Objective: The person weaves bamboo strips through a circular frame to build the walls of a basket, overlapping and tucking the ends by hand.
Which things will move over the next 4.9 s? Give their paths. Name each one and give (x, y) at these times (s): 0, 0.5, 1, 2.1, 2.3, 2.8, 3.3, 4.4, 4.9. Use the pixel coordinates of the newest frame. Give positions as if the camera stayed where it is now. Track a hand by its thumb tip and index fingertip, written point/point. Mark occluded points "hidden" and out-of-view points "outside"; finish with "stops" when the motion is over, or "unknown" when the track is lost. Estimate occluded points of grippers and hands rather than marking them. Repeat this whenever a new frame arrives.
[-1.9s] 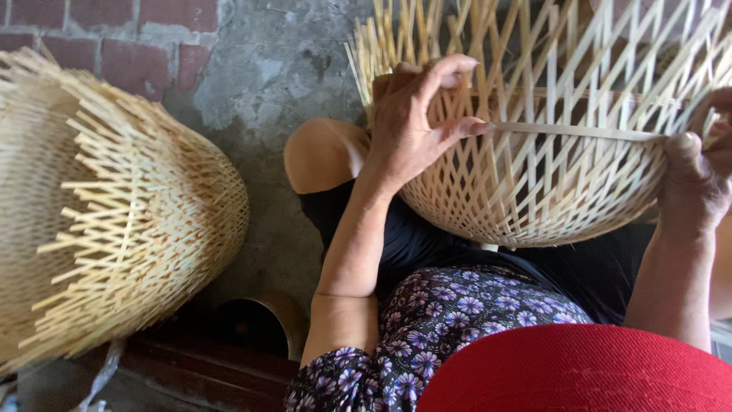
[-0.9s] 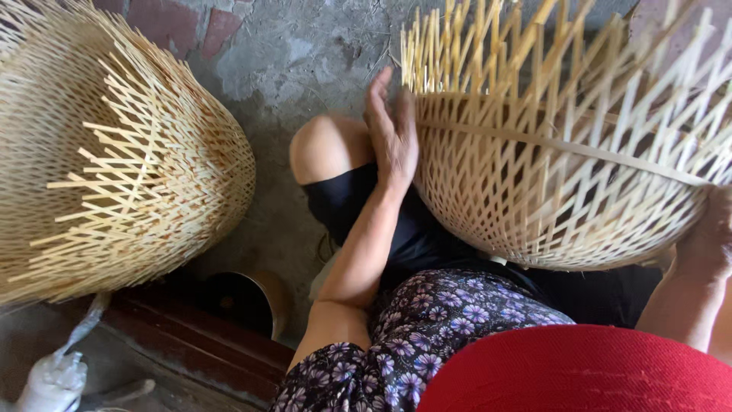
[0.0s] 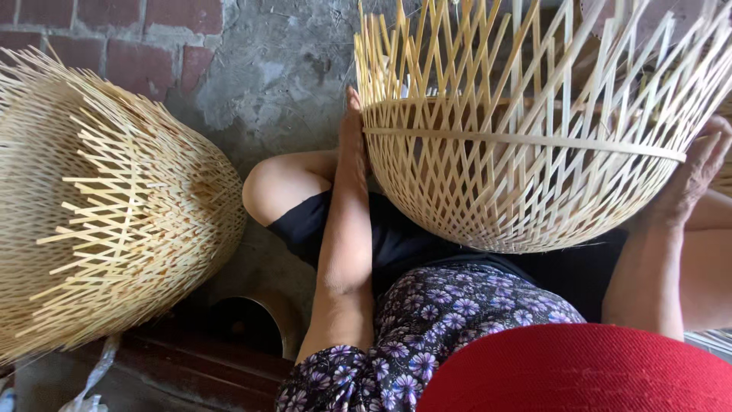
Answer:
unfinished woven bamboo basket with hoop: (533, 124) (520, 138) (513, 142) (525, 149) stops
left hand: (350, 93)/(360, 94) (488, 199)/(473, 199) (489, 202)/(475, 202) (498, 214)/(491, 218) (502, 211)/(496, 215) (512, 209)/(498, 213) (513, 199)/(505, 203) (503, 181)/(494, 153) (504, 178)/(493, 161)
right hand: (720, 143)/(689, 132) (691, 149)/(665, 119) (686, 149)/(657, 119) (684, 157)/(648, 125) (684, 158)/(646, 126) (688, 165)/(652, 133) (689, 167)/(646, 131) (584, 164)/(596, 169) (551, 152)/(582, 126)

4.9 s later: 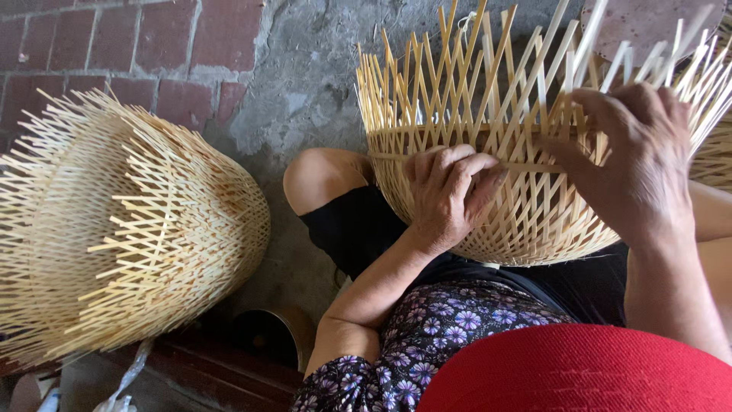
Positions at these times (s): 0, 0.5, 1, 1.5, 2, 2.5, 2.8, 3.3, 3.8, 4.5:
left hand: (505, 176)/(492, 160) (505, 177)/(491, 161) (570, 129)/(563, 49) (552, 148)/(546, 132) (552, 162)/(550, 139) (557, 155)/(555, 89) (555, 150)/(554, 98) (550, 162)/(542, 137) (551, 161)/(545, 125) (543, 156)/(537, 140)
right hand: (554, 148)/(583, 120) (533, 145)/(551, 129) (558, 157)/(576, 160) (583, 154)/(593, 141) (577, 125)/(583, 115) (580, 135)/(589, 131) (597, 157)/(602, 145) (567, 148)/(587, 132) (568, 141)/(581, 135) (549, 151)/(575, 136)

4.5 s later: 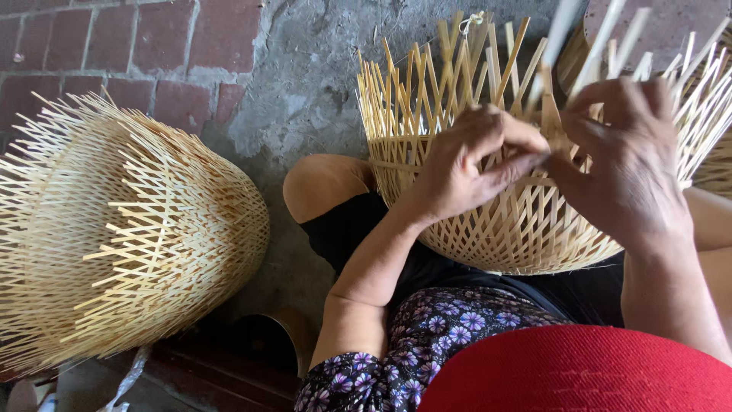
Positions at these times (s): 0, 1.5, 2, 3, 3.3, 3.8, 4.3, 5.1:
unfinished woven bamboo basket with hoop: (531, 153) (516, 152) (509, 151) (497, 151) (499, 149) (490, 152) (487, 152) (480, 151)
left hand: (538, 158)/(533, 142) (530, 119)/(515, 52) (509, 128)/(503, 108) (478, 131)/(470, 101) (462, 150)/(452, 143) (451, 159)/(439, 150) (452, 167)/(439, 162) (474, 146)/(451, 105)
right hand: (543, 153)/(568, 139) (531, 153)/(553, 145) (521, 144)/(537, 126) (502, 146)/(525, 126) (506, 144)/(553, 134) (481, 149)/(517, 130) (483, 161)/(508, 131) (498, 117)/(501, 113)

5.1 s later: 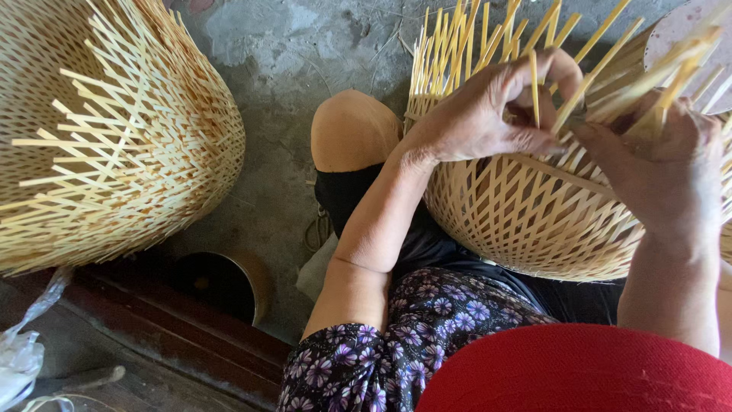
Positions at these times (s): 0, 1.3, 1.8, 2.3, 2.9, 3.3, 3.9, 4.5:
unfinished woven bamboo basket with hoop: (565, 151) (575, 151) (575, 150) (572, 151) (578, 156) (584, 162) (591, 167) (599, 173)
left hand: (565, 145)/(578, 92) (549, 149)/(546, 133) (549, 111)/(546, 99) (586, 124)/(604, 43) (578, 125)/(595, 84) (585, 135)/(595, 116) (602, 151)/(623, 119) (594, 145)/(637, 121)
right hand: (589, 123)/(594, 120) (552, 143)/(592, 131) (574, 131)/(592, 117) (587, 141)/(602, 126) (629, 146)/(647, 134) (635, 138)/(636, 134) (643, 164)/(667, 142) (684, 181)/(681, 183)

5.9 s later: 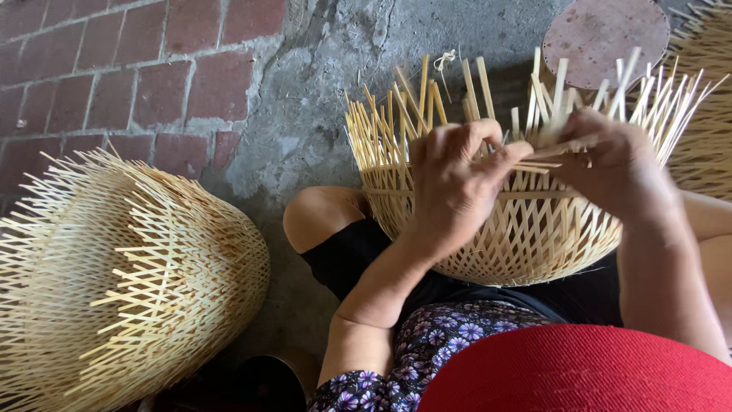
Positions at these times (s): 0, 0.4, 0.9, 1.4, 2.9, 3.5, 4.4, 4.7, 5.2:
left hand: (520, 158)/(524, 151) (518, 157)/(520, 112) (522, 166)/(523, 149) (538, 171)/(535, 136) (506, 247)/(491, 188) (505, 244)/(498, 191) (527, 255)/(523, 197) (524, 253)/(511, 190) (519, 250)/(511, 191)
right hand: (547, 161)/(542, 142) (558, 171)/(561, 168) (563, 158)/(556, 140) (565, 155)/(562, 143) (546, 147)/(560, 139) (568, 138)/(577, 145) (577, 130)/(591, 148) (583, 142)/(586, 144) (568, 122)/(587, 139)

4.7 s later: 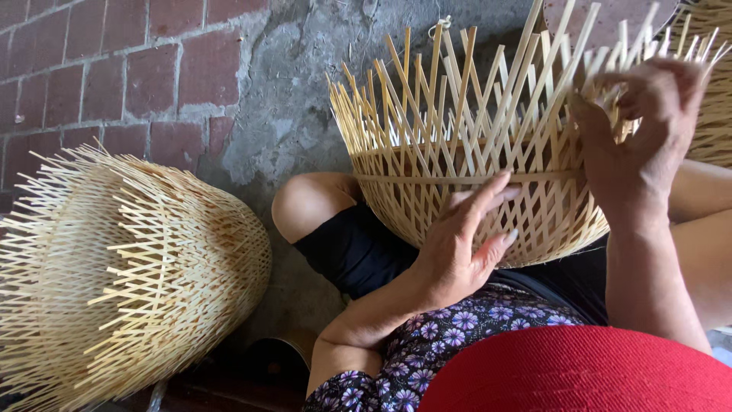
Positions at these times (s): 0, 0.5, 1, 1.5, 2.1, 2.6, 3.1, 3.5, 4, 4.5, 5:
unfinished woven bamboo basket with hoop: (509, 151) (504, 148) (494, 153) (485, 147) (470, 147) (493, 147) (500, 135) (511, 146) (504, 143) (503, 155) (501, 158)
left hand: (519, 239)/(501, 175) (514, 236)/(501, 176) (405, 170)/(383, 149) (456, 170)/(442, 171) (463, 163)/(450, 166) (331, 145)/(315, 134) (347, 128)/(357, 132) (336, 132)/(345, 131) (323, 136)/(309, 123) (504, 151)/(497, 107) (524, 158)/(513, 133)
right hand: (586, 114)/(589, 115) (565, 94)/(588, 111) (567, 134)/(602, 104) (609, 177)/(638, 146) (500, 233)/(523, 179) (634, 152)/(648, 122) (656, 137)/(652, 114) (697, 135)/(662, 100) (682, 114)/(666, 83) (556, 149)/(562, 133) (549, 168)/(557, 155)

